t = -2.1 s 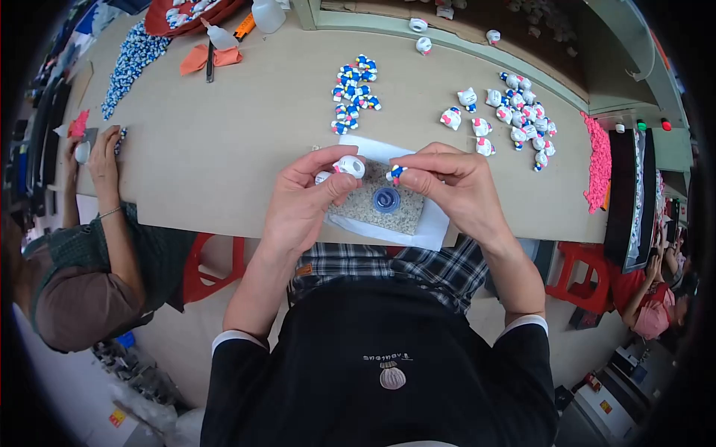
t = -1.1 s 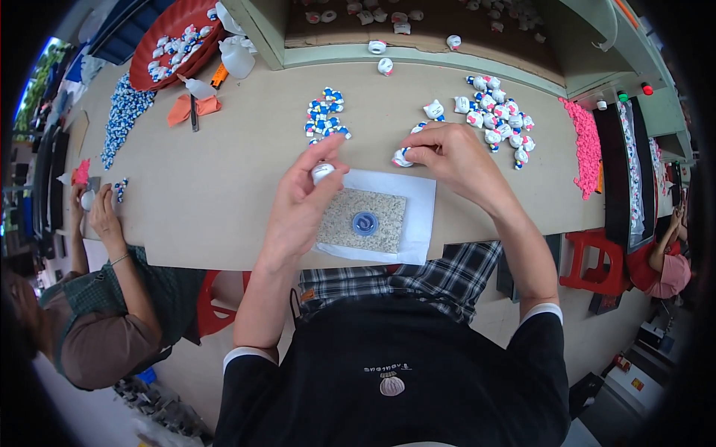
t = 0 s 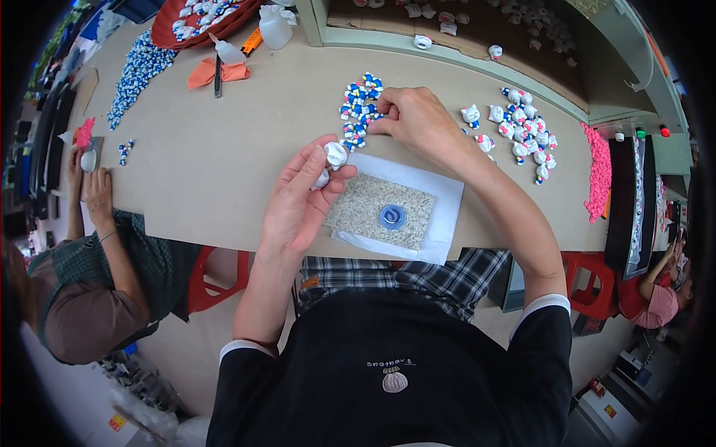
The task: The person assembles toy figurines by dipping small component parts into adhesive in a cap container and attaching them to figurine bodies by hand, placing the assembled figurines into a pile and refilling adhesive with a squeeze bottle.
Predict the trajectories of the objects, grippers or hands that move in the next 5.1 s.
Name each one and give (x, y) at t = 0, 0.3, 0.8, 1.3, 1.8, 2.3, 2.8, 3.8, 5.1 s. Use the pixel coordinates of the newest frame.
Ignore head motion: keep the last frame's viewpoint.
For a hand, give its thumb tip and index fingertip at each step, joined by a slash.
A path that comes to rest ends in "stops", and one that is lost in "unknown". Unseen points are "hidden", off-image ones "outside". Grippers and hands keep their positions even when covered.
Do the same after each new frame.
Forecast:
white cat figurine head: (320, 179) (326, 183) (335, 191) (345, 199) (364, 187) (318, 175) (320, 182) (348, 199) (448, 130)
white cat figurine head: (335, 154) (337, 173) (349, 181) (371, 189) (394, 178) hidden hidden (438, 140) hidden
small blue figurine body: hidden (393, 158) (391, 215) (391, 186) (411, 176) hidden hidden (432, 131) hidden
small blue figurine body: hidden hidden hidden hidden hidden (364, 116) (395, 136) (388, 215) hidden
left hand: (312, 149)/(335, 137) (329, 171)/(341, 150) (341, 186)/(348, 159) (372, 202)/(371, 172) (397, 188)/(392, 163) (315, 166)/(319, 136) (312, 175)/(327, 151) (354, 213)/(351, 175) (441, 134)/(433, 119)
right hand: (375, 127)/(387, 109) (398, 166)/(394, 151) (405, 218)/(397, 212) (397, 192)/(388, 177) (410, 179)/(402, 172) (375, 115)/(369, 104) (400, 140)/(389, 128) (400, 219)/(397, 209) (460, 140)/(467, 123)

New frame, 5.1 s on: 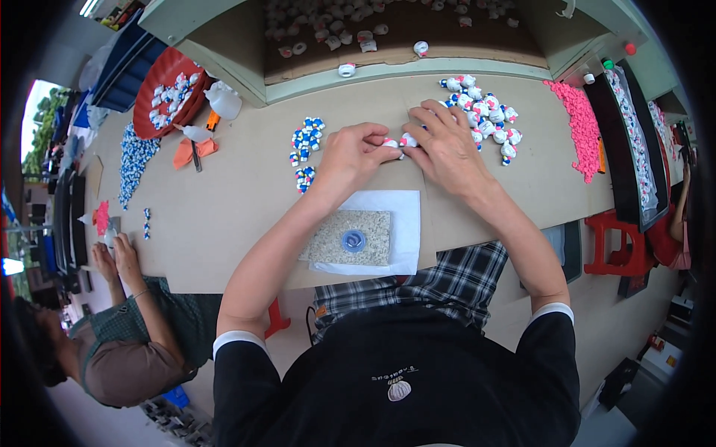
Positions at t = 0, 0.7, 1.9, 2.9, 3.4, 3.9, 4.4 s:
white cat figurine head: hidden hidden (296, 197) (303, 212) (306, 216) (305, 222) (325, 222)
small blue figurine body: hidden hidden hidden (314, 191) (328, 201) (357, 240) (343, 215)
left hand: (391, 149)/(382, 137) (383, 48)/(374, 37) (291, 194)/(310, 182) (305, 198)/(318, 188) (313, 207)/(320, 190) (306, 223)/(313, 203) (331, 227)/(331, 205)
right hand: (412, 149)/(412, 130) (389, 40)/(390, 31) (316, 177)/(320, 166) (325, 188)/(310, 176) (336, 201)/(329, 191) (371, 246)/(360, 237) (352, 222)/(342, 205)

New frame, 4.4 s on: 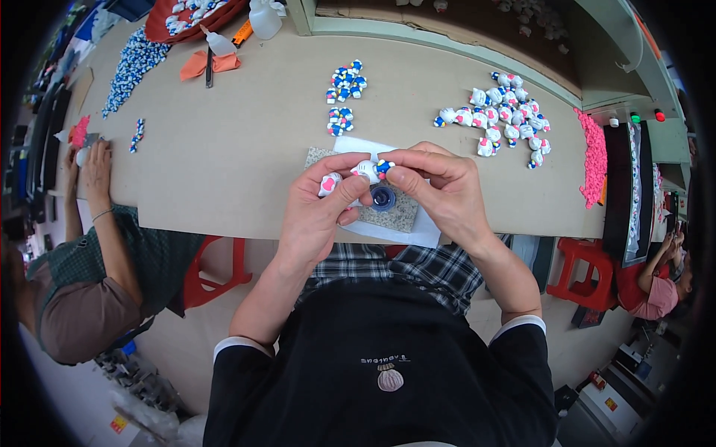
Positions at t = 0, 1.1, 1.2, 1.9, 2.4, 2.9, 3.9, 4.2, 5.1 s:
white cat figurine head: (366, 171) (423, 139) (426, 131) stops
small blue figurine body: (384, 169) (432, 131) (425, 121) stops
white cat figurine head: hidden hidden (316, 150) (332, 164) (338, 163) (338, 177) (372, 183) (395, 172) (429, 150)
small blue figurine body: hidden hidden hidden (389, 97) (388, 167) (377, 200) (387, 183) (410, 171) (438, 144)
white cat figurine head: hidden (328, 163) (320, 170) (326, 185) (333, 187) (332, 198) (349, 187) (365, 179) (320, 170)
small blue figurine body: hidden hidden hidden (362, 98) (362, 98) (362, 98) (362, 98) (362, 98) (377, 119)
white cat figurine head: hidden (312, 179) (302, 185) (314, 198) hidden hidden (335, 199) (349, 186) (296, 205)
left hand: (362, 179)/(365, 156) (316, 129)/(336, 118) (299, 133)/(326, 125) (320, 150)/(345, 143) (336, 159)/(348, 147) (336, 173)/(346, 159) (381, 192)/(377, 171) (397, 186)/(392, 157) (309, 167)/(322, 145)
right hand: (391, 178)/(382, 158) (440, 135)/(436, 123) (421, 99)/(421, 89) (395, 92)/(383, 92) (401, 169)/(386, 154) (391, 204)/(381, 192) (393, 186)/(386, 173) (417, 175)/(410, 165) (379, 126)/(376, 115)

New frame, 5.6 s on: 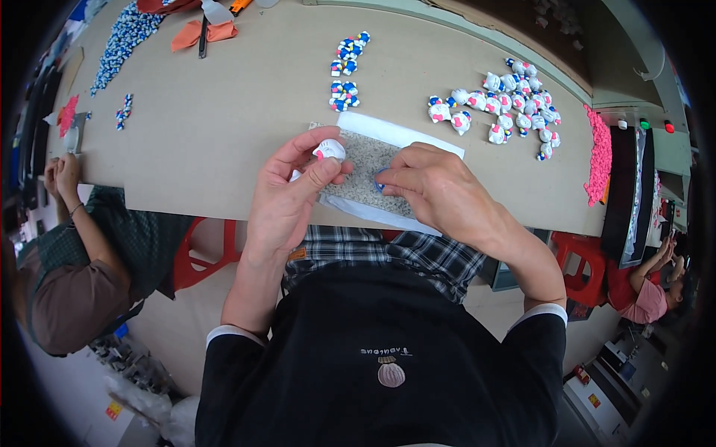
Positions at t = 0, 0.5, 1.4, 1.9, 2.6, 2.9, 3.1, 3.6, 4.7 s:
white cat figurine head: (330, 152) (354, 162) (417, 121) (418, 116) (419, 110) stops
small blue figurine body: (380, 187) (393, 159) hidden hidden (426, 100) stops
white cat figurine head: (295, 177) (314, 179) (281, 156) (301, 151) (341, 158) (332, 162) (336, 164) (364, 169) (428, 53)
small blue figurine body: hidden hidden hidden (364, 81) (395, 159) (380, 185) (384, 184) (381, 165) (421, 60)
left hand: (332, 159)/(334, 130) (361, 174)/(352, 143) (289, 132)/(308, 117) (291, 149)/(304, 128) (353, 165)/(352, 142) (336, 173)/(333, 144) (337, 172)/(335, 142) (370, 180)/(366, 153) (302, 122)/(306, 110)
right hand: (399, 191)/(387, 180) (402, 165)/(393, 149) (426, 114)/(423, 106) (369, 97)/(358, 85) (409, 170)/(400, 149) (402, 194)/(394, 186) (403, 191)/(397, 185) (392, 171)/(382, 158) (430, 83)/(435, 65)

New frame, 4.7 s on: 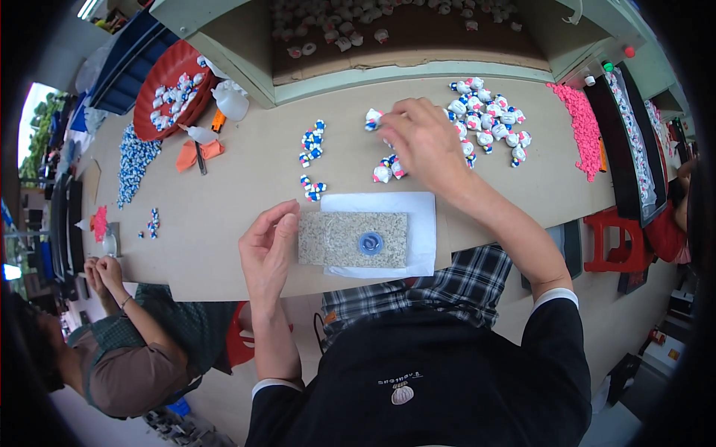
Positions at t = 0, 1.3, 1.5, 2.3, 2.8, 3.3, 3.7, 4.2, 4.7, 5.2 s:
pile of assembled cat figurines: (483, 117) (505, 115) (508, 111) (492, 113) stops
white cat figurine head: hidden hidden hidden (269, 214) (284, 225) (308, 246) (317, 250) (343, 246) (362, 245) (414, 175)
small blue figurine body: hidden hidden hidden (349, 141) (361, 135) (363, 245) (360, 242) (370, 234) (374, 241) (426, 170)
white cat figurine head: hidden hidden hidden (277, 230) (291, 244) hidden hidden hidden hidden hidden
bunch of white cat figurine heads: hidden hidden hidden (271, 250) (288, 269) (298, 274) (299, 268) (319, 264) (334, 260) (308, 232)
left hand: (290, 214)/(293, 202) (352, 41)/(348, 26) (337, 40)/(331, 34) (256, 208)/(279, 192) (271, 223)/(293, 204) (311, 244)/(321, 225) (322, 251)/(328, 233) (353, 250)/(351, 228) (371, 250)/(365, 228) (327, 213)/(337, 214)
right hand: (385, 143)/(384, 125) (437, 118)/(447, 106) (444, 110)/(444, 99) (357, 140)/(350, 133) (372, 137)/(365, 129) (400, 243)/(375, 238) (401, 247)/(375, 244) (389, 234)/(375, 219) (384, 243)/(373, 230) (430, 178)/(423, 168)

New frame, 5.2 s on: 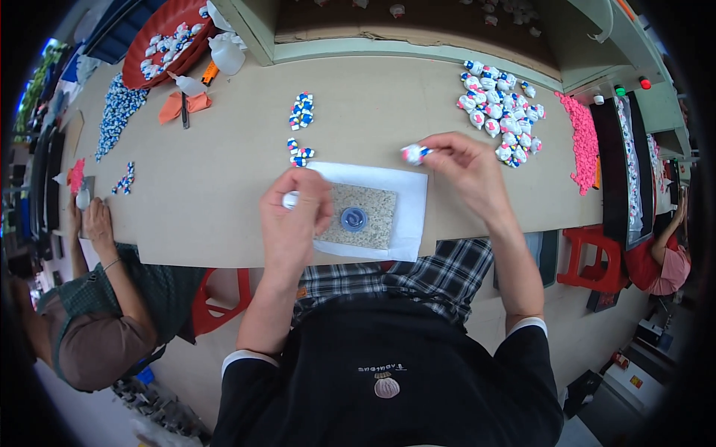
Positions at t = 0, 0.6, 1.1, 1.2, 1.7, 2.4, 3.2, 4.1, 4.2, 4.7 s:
white cat figurine head: (412, 154) (422, 147) (431, 142) stops
small blue figurine body: (425, 151) hidden hidden hidden (441, 142) stops
white cat figurine head: hidden (271, 205) (292, 217) (306, 217) (328, 218) (293, 215) (328, 215) (371, 167) (387, 157) (400, 139)
small blue figurine body: hidden (315, 107) (363, 154) (363, 175) (357, 203) (355, 221) (342, 209) (385, 159) (397, 149) hidden
bunch of white cat figurine heads: (291, 200) (278, 240) (296, 255) (307, 248) (316, 229) (293, 252) hidden hidden (301, 225) (282, 236)
left hand: (314, 182)/(325, 184) (248, 198)/(284, 181) (302, 206)/(321, 192) (324, 207)/(339, 195) (349, 216)/(351, 199) (299, 215)/(310, 191) (314, 205)/(336, 202) (323, 187)/(334, 176) (287, 184)/(309, 175) (274, 210)/(300, 197)
right hand: (427, 160)/(420, 149) (321, 109)/(312, 98) (365, 157)/(352, 151) (369, 179)/(357, 167) (367, 212)/(354, 193) (376, 231)/(359, 222) (351, 209)/(342, 197) (389, 162)/(383, 159) (400, 150)/(396, 147) (321, 151)/(315, 139)

